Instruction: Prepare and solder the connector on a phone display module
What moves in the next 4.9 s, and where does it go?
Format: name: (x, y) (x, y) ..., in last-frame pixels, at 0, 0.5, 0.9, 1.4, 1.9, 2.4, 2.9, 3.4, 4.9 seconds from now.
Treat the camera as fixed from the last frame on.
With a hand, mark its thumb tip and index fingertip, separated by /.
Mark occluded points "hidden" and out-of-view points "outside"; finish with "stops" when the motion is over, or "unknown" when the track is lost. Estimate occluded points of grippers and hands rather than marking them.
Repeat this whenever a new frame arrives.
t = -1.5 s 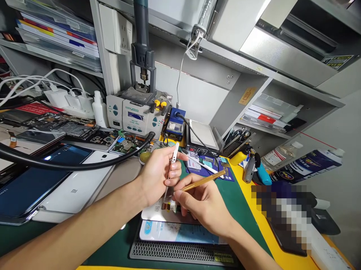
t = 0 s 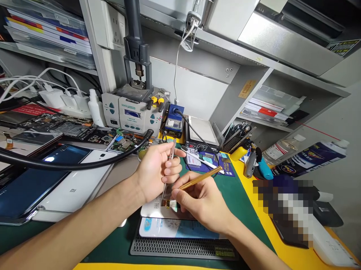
silver metal tweezers: (169, 170) (168, 171) (167, 172) (168, 172) (166, 172) (166, 173) (166, 172) (165, 169) (170, 156)
gold-handled precision knife: (196, 181) (197, 181) (199, 178) (201, 178) (201, 179) (198, 184) (200, 181) (207, 181) (217, 166)
left hand: (174, 144)/(181, 154) (174, 145)/(181, 153) (173, 144)/(180, 153) (173, 143)/(165, 158) (172, 144)/(162, 159) (172, 144)/(162, 158) (172, 143)/(161, 158) (169, 138)/(157, 156) (176, 134)/(180, 140)
right hand: (170, 194)/(176, 194) (171, 191)/(176, 194) (174, 190)/(179, 193) (174, 191)/(180, 190) (173, 195)/(179, 192) (172, 198)/(178, 197) (175, 195)/(180, 196) (179, 194)/(185, 196) (201, 169)/(202, 172)

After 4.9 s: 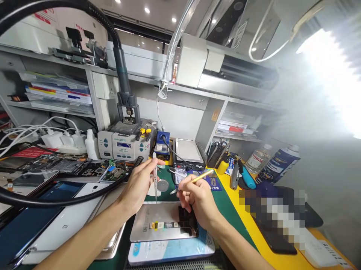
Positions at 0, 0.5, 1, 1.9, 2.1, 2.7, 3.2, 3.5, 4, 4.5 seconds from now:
silver metal tweezers: (155, 178) (162, 171) (165, 177) (162, 172) (167, 176) (164, 174) stops
gold-handled precision knife: (193, 181) (205, 175) (208, 174) (199, 177) stops
left hand: (159, 158)/(163, 163) (169, 169)/(166, 180) (174, 182)/(172, 190) (172, 180)/(168, 185) (178, 187)/(172, 192) (176, 181)/(171, 187) (177, 185)/(173, 186) (176, 184)/(170, 186) (177, 184)/(172, 188) (173, 181)/(169, 186)
right hand: (181, 185)/(182, 188) (188, 178)/(188, 180) (191, 176)/(190, 177) (184, 183)/(185, 184) (183, 183)/(184, 184) (186, 178)/(185, 180) (183, 179)/(183, 180) stops

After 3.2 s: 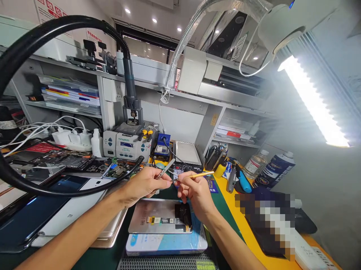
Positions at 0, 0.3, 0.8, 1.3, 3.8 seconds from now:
right hand: (180, 177)/(180, 179) (179, 177)/(179, 178) (178, 178)/(178, 180) (180, 176)/(178, 178) (176, 183)/(176, 181)

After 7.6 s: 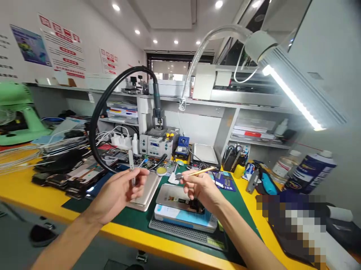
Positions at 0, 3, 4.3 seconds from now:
silver metal tweezers: (132, 168) (197, 166) (199, 165)
gold-handled precision knife: (196, 173) (189, 162) (175, 150)
left hand: (141, 169)/(147, 174) (175, 167)/(174, 174) (181, 166)/(178, 170)
right hand: (184, 177)/(182, 176) (206, 158)/(201, 165) (194, 161)/(191, 167)

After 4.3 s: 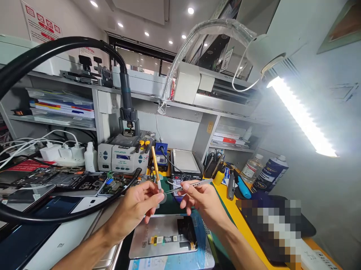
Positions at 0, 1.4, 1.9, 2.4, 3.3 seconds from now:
silver metal tweezers: (189, 187) (180, 195) stops
gold-handled precision knife: (156, 170) (156, 183) (154, 183) (146, 177) (152, 182)
left hand: (166, 194)/(161, 198) (166, 192)/(168, 197) (168, 199)/(165, 201) (161, 188)/(159, 191) (165, 192)/(163, 196)
right hand: (183, 183)/(178, 190) (176, 192)/(173, 199) (174, 193)/(172, 200) (176, 194)/(174, 204) (174, 193)/(174, 200)

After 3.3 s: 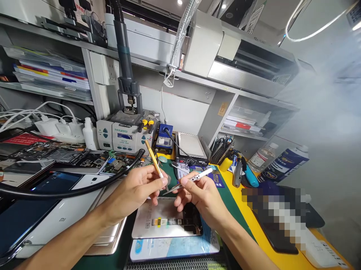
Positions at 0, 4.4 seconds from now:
silver metal tweezers: (189, 182) (203, 178)
gold-handled precision knife: (156, 165) (150, 172)
right hand: (182, 179)/(181, 186) (189, 181)/(184, 185)

